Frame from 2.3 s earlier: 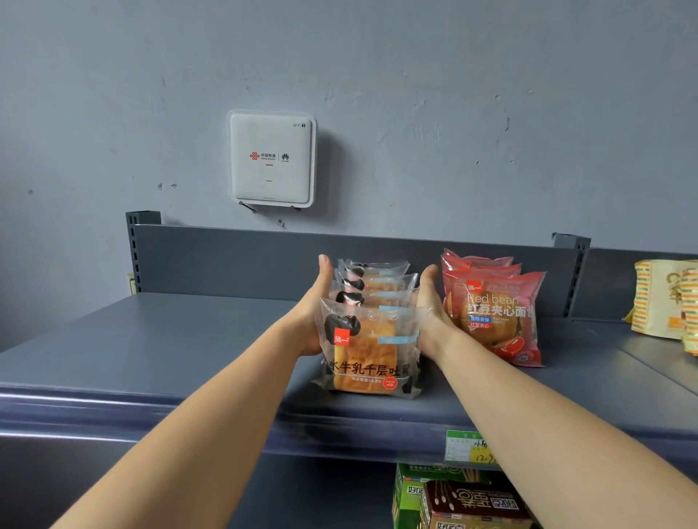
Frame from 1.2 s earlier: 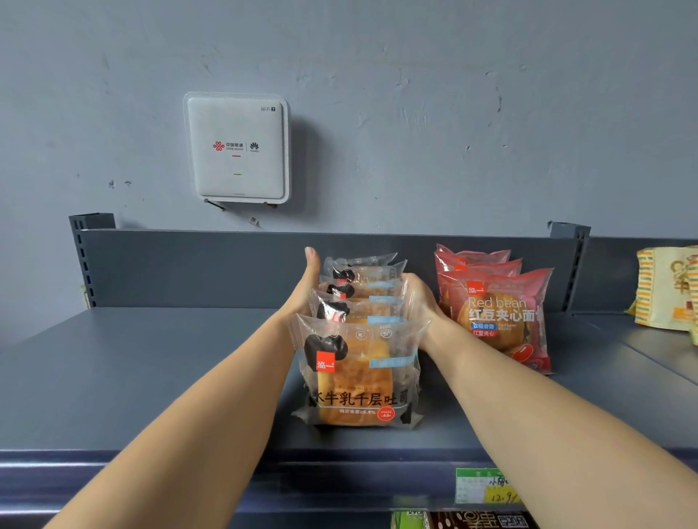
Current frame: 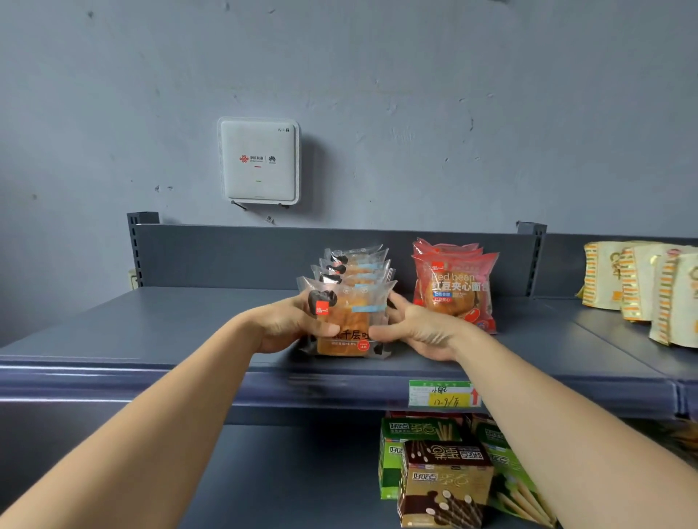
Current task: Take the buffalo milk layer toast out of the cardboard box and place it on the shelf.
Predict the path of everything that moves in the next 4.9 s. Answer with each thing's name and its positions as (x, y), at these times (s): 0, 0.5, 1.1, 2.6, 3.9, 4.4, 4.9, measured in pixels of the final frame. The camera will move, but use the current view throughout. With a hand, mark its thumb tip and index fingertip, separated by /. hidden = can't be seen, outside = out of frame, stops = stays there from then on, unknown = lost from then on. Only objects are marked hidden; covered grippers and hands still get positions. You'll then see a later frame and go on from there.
left hand: (337, 339)/(347, 308) (349, 331)/(353, 299) (317, 237)/(311, 240) (436, 238)/(425, 262) (410, 240)/(429, 264) (412, 243)/(448, 265) (407, 230)/(418, 245)
right hand: (363, 344)/(367, 296) (364, 335)/(362, 300) (406, 247)/(397, 259) (530, 254)/(491, 275) (525, 241)/(469, 266) (500, 248)/(449, 266) (501, 248)/(475, 264)

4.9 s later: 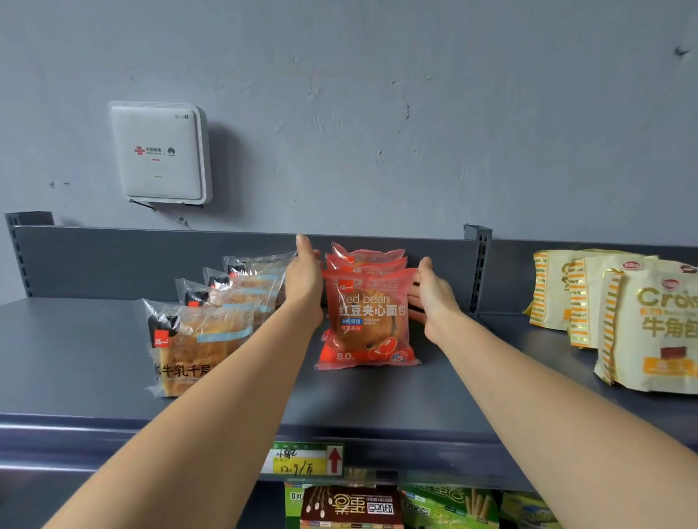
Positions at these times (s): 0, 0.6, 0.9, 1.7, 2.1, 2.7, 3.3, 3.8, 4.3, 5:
left hand: (301, 237)/(325, 254) (396, 248)/(398, 255) (472, 283)/(472, 287) (642, 372)/(606, 341) (574, 329)/(568, 307) (564, 281)/(600, 302) (547, 262)/(550, 288) unknown
right hand: (425, 258)/(398, 276) (459, 281)/(459, 275) (519, 306)/(514, 297) outside outside outside/(679, 320) outside/(653, 300) unknown

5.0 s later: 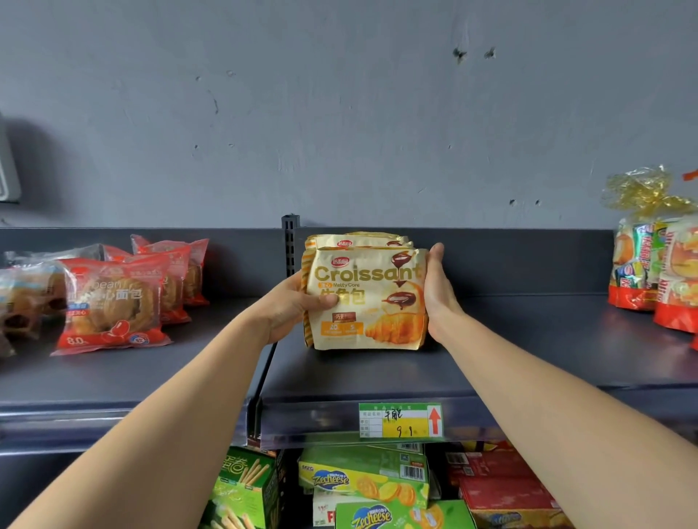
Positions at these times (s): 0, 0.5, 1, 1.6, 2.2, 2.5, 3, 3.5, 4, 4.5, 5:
left hand: (339, 302)/(342, 280) (339, 287)/(334, 270) (356, 220)/(347, 211) (484, 249)/(479, 252) (659, 319)/(648, 321) outside outside outside (677, 240)/outside (649, 236)/(676, 263) (640, 237)/(679, 257)
right hand: (438, 242)/(395, 262) (441, 242)/(403, 266) (460, 270)/(453, 278) (548, 306)/(544, 301) outside outside outside outside outside outside outside

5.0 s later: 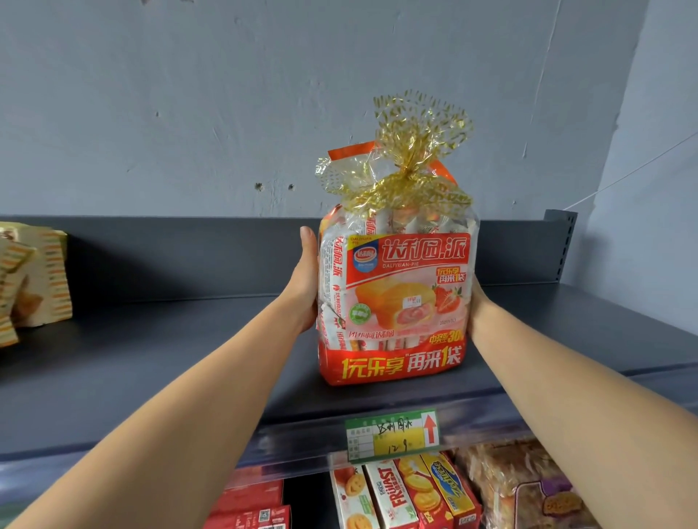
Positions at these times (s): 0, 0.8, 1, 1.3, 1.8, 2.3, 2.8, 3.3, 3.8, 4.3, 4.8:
left hand: (306, 228)/(360, 252) (293, 227)/(340, 246) (297, 232)/(339, 257) (289, 224)/(332, 251) (326, 245)/(360, 259) (314, 271)/(333, 266) (305, 258)/(338, 265) (302, 264)/(328, 273) (286, 282)/(298, 294) (272, 332)/(285, 339) (341, 424)/(354, 416)
right hand: (444, 255)/(429, 272) (429, 273)/(426, 285) (426, 266)/(421, 280) (430, 262)/(421, 279) (474, 233)/(417, 253) (463, 235)/(401, 257) (457, 234)/(411, 269) (467, 245)/(416, 273) (466, 264)/(434, 291) (471, 328)/(469, 333) (541, 467)/(549, 441)

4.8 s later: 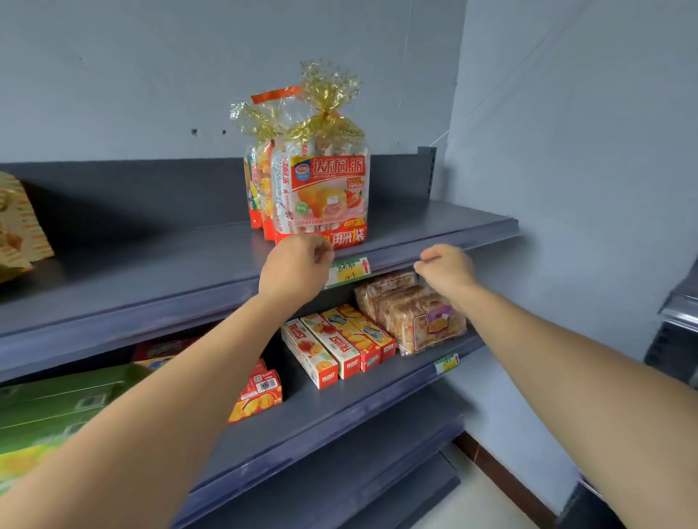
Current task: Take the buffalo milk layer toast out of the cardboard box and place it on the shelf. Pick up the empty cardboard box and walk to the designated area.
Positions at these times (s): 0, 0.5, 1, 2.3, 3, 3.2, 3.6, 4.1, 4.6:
left hand: (326, 247)/(330, 248) (406, 334)/(403, 334) (424, 398)/(419, 395) unknown
right hand: (417, 261)/(421, 254) (481, 343)/(476, 331) (517, 439)/(513, 421) unknown

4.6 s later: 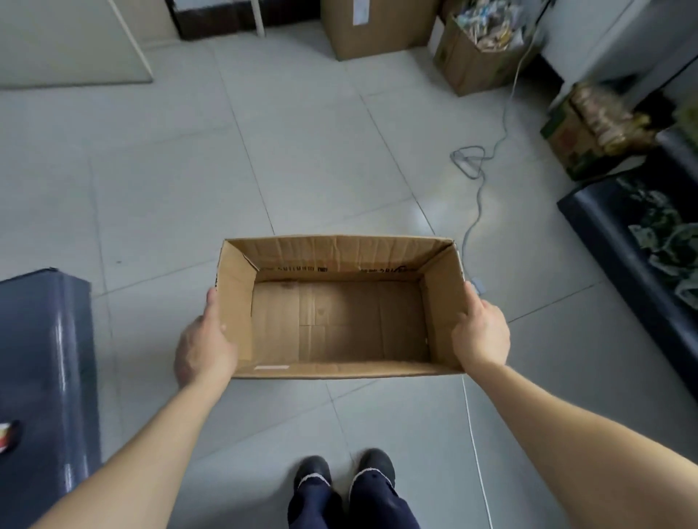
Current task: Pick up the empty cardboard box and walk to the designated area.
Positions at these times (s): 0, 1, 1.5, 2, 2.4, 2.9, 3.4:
empty open cardboard box: (339, 309) outside outside outside outside outside outside
left hand: (214, 337)/(209, 286) outside outside outside outside outside outside
right hand: (470, 319)/(467, 282) outside outside outside outside outside outside

